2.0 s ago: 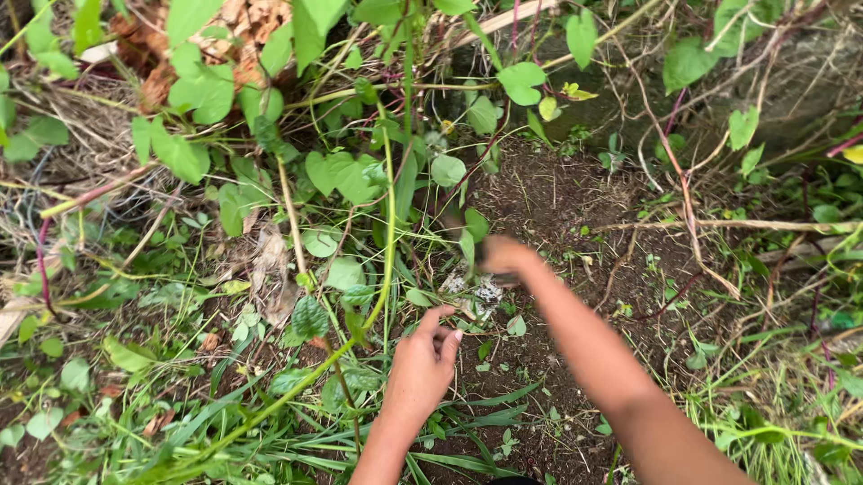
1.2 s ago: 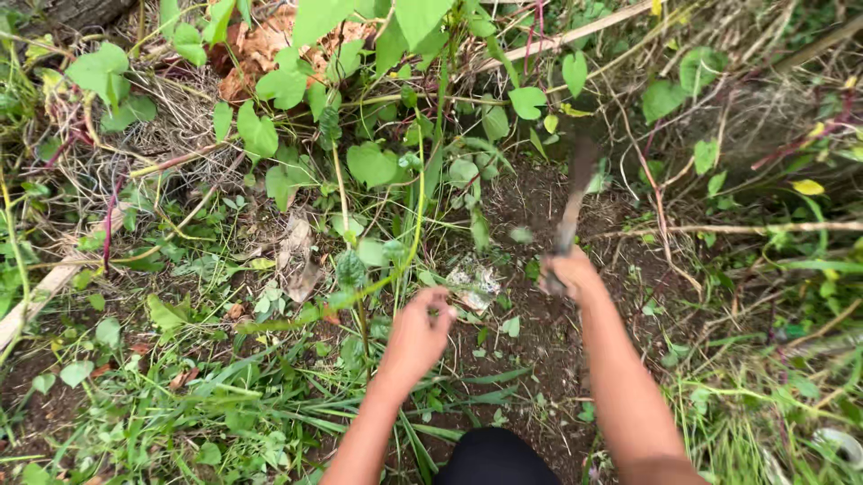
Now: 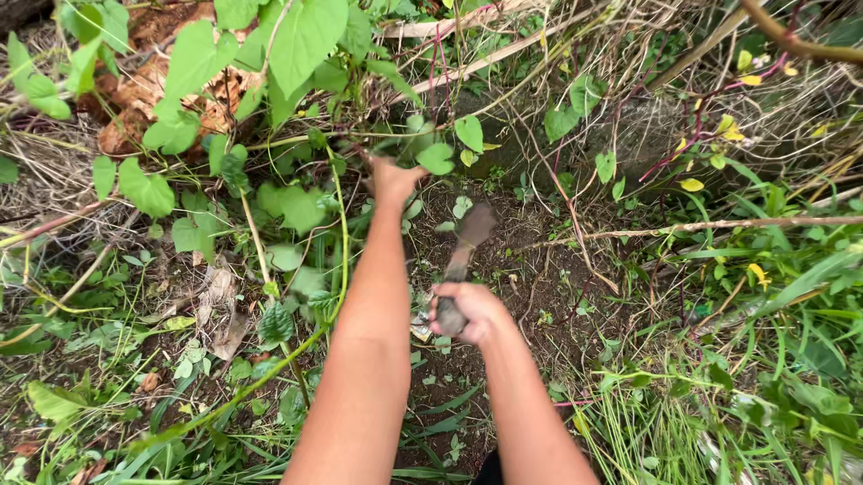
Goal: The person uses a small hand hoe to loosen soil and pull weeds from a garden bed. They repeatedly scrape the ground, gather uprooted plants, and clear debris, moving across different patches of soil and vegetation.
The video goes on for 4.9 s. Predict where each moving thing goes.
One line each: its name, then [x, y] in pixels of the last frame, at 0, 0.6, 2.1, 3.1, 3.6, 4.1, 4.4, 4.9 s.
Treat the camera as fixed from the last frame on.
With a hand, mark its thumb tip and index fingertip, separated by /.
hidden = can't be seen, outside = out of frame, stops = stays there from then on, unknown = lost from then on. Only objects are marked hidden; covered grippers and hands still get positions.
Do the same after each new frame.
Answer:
small hand hoe with grey handle: [460, 263] [500, 240] [504, 285] [525, 323] [475, 289] [529, 332] [517, 298] [416, 130]
bunch of leafy vines and weeds: [398, 151] [454, 166] [417, 320] [405, 346] [352, 209] [372, 201] [359, 249] [368, 304]
left hand: [435, 167]/[392, 155] [451, 156]/[445, 164] [404, 356]/[402, 362] [411, 382]/[406, 381] [350, 215]/[318, 208] [373, 202]/[372, 192] [363, 253]/[371, 268] [376, 337]/[377, 336]
right hand: [435, 284]/[435, 288] [470, 258]/[469, 264] [478, 354]/[483, 335] [529, 398]/[542, 382] [465, 354]/[469, 345] [521, 389]/[525, 386] [522, 369]/[526, 350] [431, 204]/[455, 152]

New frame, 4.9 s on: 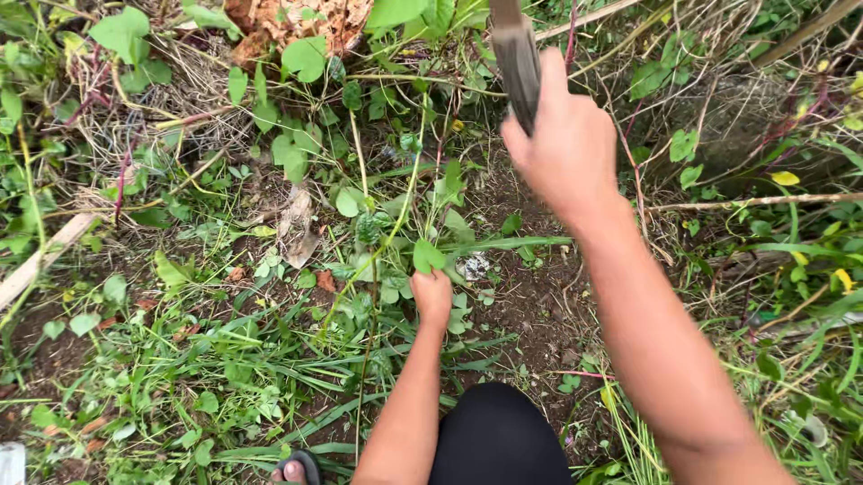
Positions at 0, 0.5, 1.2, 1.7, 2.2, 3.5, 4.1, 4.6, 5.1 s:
small hand hoe with grey handle: [514, 51] [536, 256] [559, 189] [373, 66] hidden [548, 201] [499, 204] [389, 263] [487, 203]
bunch of leafy vines and weeds: [431, 236] [468, 262] [408, 200] [391, 222] [373, 253] [256, 183] [250, 241] [313, 226] [253, 248]
long yellow-green vine stem: [394, 232] [517, 175] hidden hidden hidden [455, 279] stops
left hand: [433, 266]/[435, 266] [472, 290]/[468, 283] [387, 215]/[374, 206] [359, 246]/[349, 226] [352, 257]/[353, 248] [214, 169]/[209, 174] [197, 248]/[164, 205] [265, 213]/[248, 179] [244, 217]/[235, 205]
right hand: [514, 126]/[546, 76] [541, 288]/[553, 271] [548, 274]/[569, 250] [395, 114]/[402, 50] unknown

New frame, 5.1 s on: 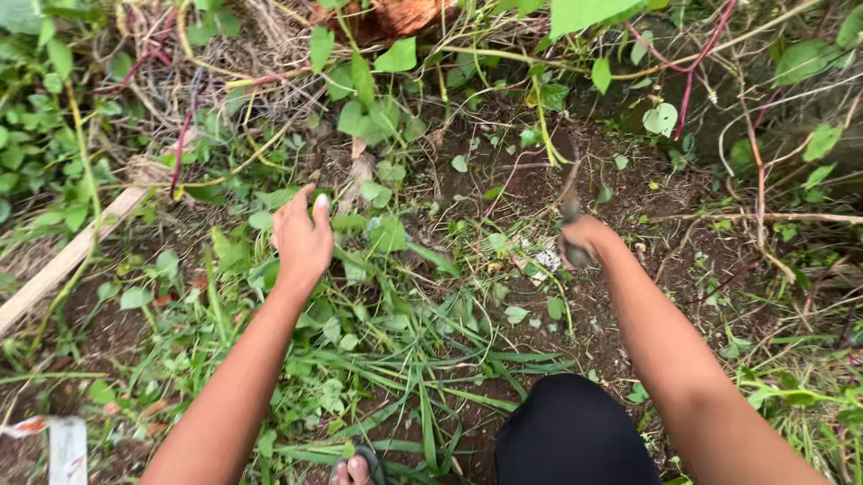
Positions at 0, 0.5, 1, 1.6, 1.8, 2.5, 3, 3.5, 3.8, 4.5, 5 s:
small hand hoe with grey handle: [569, 193] [488, 316] [608, 262] [617, 268] [586, 294] [571, 328] [597, 297] [520, 249] [515, 213] [514, 196] [517, 193]
crumpled white and orange plastic wrapper: [535, 259] [535, 259] [535, 259] [535, 259] [449, 315] [461, 346] [434, 359] stops
long yellow-green vine stem: [560, 290] [560, 290] [560, 290] [560, 290] [560, 290] [531, 270] [528, 263] stops
handful of small weeds and dry roots: hidden hidden hidden hidden hidden hidden hidden hidden [648, 219] [558, 176] [566, 206]
left hand: [323, 201]/[310, 185] [415, 237]/[400, 226] [380, 298]/[398, 244] [466, 320]/[480, 275] [453, 311]/[453, 302] [506, 314]/[483, 306] [550, 316]/[532, 312] [528, 282]/[518, 285] [517, 241]/[497, 240] [513, 230]/[496, 219] [514, 230]/[500, 219]
right hand: [551, 247]/[555, 247] [528, 353]/[525, 332] [573, 313]/[578, 323] [616, 323]/[618, 300] [572, 323]/[580, 325] [563, 389]/[585, 373] [592, 360]/[600, 343] [619, 245]/[621, 234] [625, 232]/[632, 229] [555, 191]/[552, 186] [579, 212]/[576, 213]

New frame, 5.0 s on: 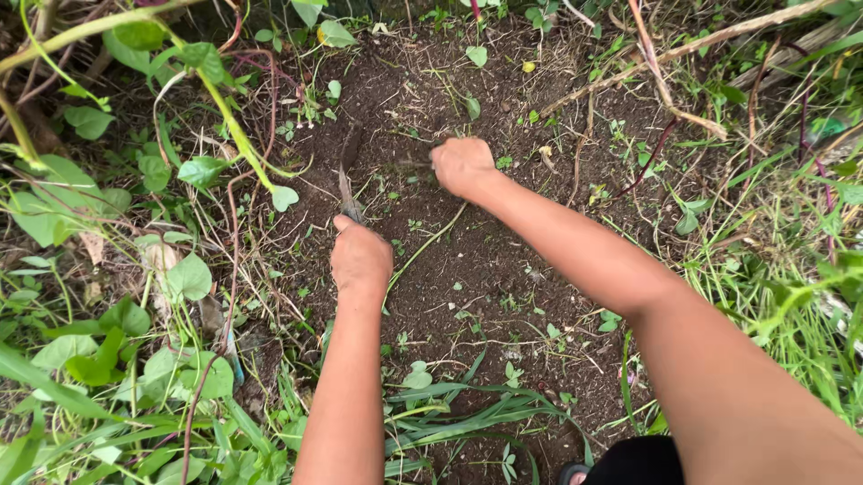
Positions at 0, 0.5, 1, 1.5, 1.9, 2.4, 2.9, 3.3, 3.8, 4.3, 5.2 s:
small hand hoe with grey handle: [347, 189] [351, 188] [351, 186] [349, 186] [342, 193] [318, 263] [131, 468] [116, 483] [97, 462] [134, 430] [103, 358]
handful of small weeds and dry roots: [425, 162] [435, 100] [452, 128] [441, 134] [443, 157] [422, 153] [294, 305] hidden hidden hidden hidden
left hand: [368, 237]/[346, 230] [371, 239]/[354, 234] [371, 239]/[354, 231] [372, 239]/[354, 231] [356, 246]/[340, 239] [330, 311]/[311, 310] outside outside outside outside [145, 455]/[133, 442]
right hand: [442, 163]/[441, 163] [452, 94]/[452, 78] [473, 138]/[484, 143] [461, 139]/[464, 127] [466, 159]/[467, 160] [428, 176]/[432, 172] [317, 280]/[310, 278] [243, 243]/[240, 231] [281, 188]/[285, 180] [412, 243]/[416, 236] [319, 342]/[315, 325]

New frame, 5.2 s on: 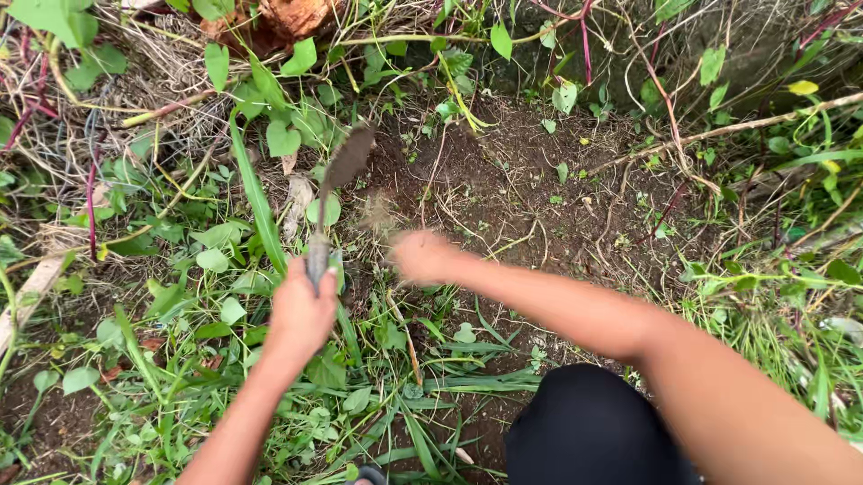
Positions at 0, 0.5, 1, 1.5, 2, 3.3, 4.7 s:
small hand hoe with grey handle: [328, 206] [328, 245] [305, 262] [239, 308] [247, 374] [296, 302] outside
bunch of leafy vines and weeds: [243, 276] [243, 276] [243, 276] [243, 276] [243, 276] [243, 276] outside
crumpled white and orange plastic wrapper: [407, 344] [407, 344] [407, 344] [407, 344] [407, 344] hidden outside
left hand: [330, 273]/[313, 271] [323, 299]/[305, 294] [306, 323]/[288, 317] [262, 375]/[239, 382] [261, 441]/[235, 449] [330, 346]/[345, 328] outside
right hand: [409, 274]/[406, 263] [424, 171]/[435, 169] [409, 152]/[413, 157] [407, 226]/[406, 224] [418, 276]/[421, 276] [348, 339]/[339, 353] outside

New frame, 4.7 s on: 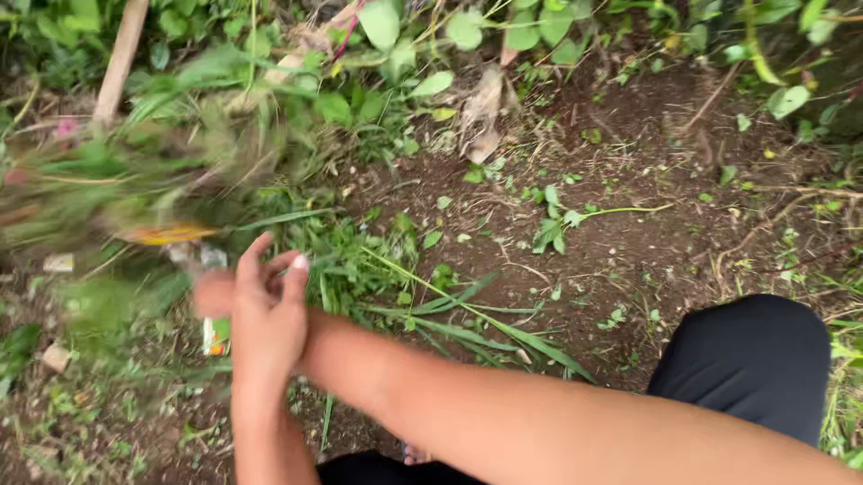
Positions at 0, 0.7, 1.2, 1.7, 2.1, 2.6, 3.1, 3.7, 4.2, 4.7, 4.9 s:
small hand hoe with grey handle: [189, 259] [679, 258] [298, 284] [818, 213] [687, 248] [406, 247] [566, 324] [223, 354] [515, 242] [636, 134] [629, 138]
bunch of leafy vines and weeds: [175, 155] [270, 128] stops
crumpled white and orange plastic wrapper: [164, 234] [146, 328] [146, 328] [146, 328] [146, 328] [146, 328] [146, 328] [146, 328] [146, 328] hidden hidden
clump of long grass blades: [405, 310] [405, 310] [405, 310] [405, 310] [405, 310] [405, 310] [405, 310] [143, 321] [256, 252] stops
left hand: [299, 264]/[270, 237] [407, 251]/[386, 224] [433, 254]/[416, 225] [422, 259]/[404, 233] [457, 248]/[442, 220] [460, 252]/[445, 223] [400, 261]/[381, 233] [378, 262]/[360, 235] [423, 209]/[412, 183] [462, 174]/[457, 150] [438, 178]/[431, 154]
right hand: [306, 312]/[315, 286] [634, 263]/[648, 252] [408, 324]/[404, 314] [725, 229]/[721, 227] [655, 269]/[658, 265] [433, 310]/[433, 313] [521, 351]/[531, 352] [359, 331]/[371, 307] [485, 269]/[501, 253] [655, 189]/[656, 177] [617, 182]/[622, 183]

